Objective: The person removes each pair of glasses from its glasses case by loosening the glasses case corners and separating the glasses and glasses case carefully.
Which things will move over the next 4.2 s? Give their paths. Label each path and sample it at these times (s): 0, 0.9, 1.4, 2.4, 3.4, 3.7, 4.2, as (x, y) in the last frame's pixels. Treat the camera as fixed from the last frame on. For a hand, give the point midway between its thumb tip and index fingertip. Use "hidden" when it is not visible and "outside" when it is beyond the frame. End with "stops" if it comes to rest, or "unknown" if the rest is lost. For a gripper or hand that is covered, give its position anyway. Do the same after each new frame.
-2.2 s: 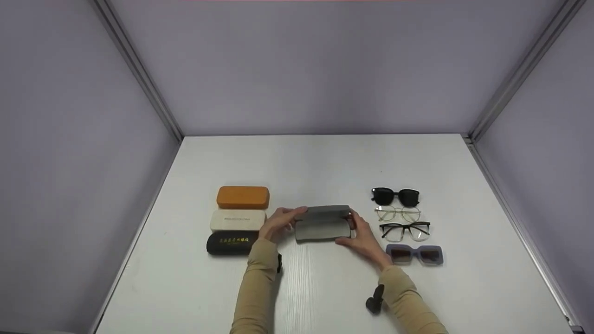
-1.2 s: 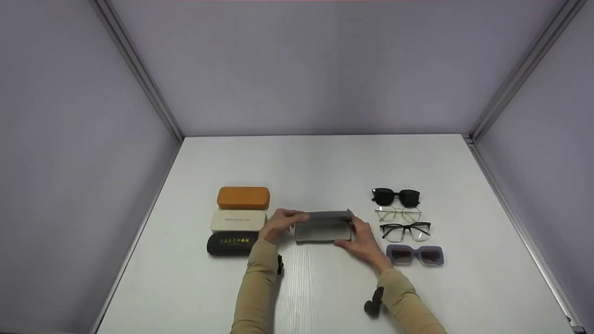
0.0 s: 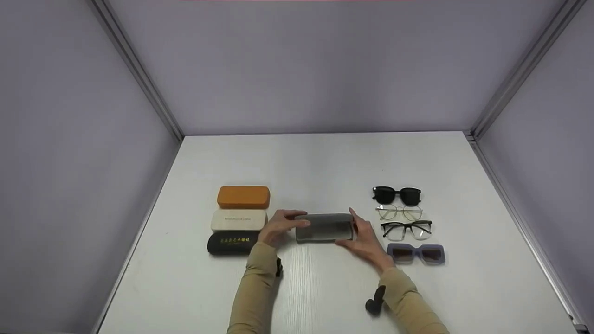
grey glasses case: (324, 228) (325, 228) (324, 228) (321, 237) (316, 220) (313, 208) (304, 185)
left hand: (306, 219) (307, 227) (308, 226) (304, 238) (293, 221) (291, 212) (286, 190)
right hand: (342, 225) (341, 224) (340, 226) (338, 240) (337, 226) (335, 216) (324, 194)

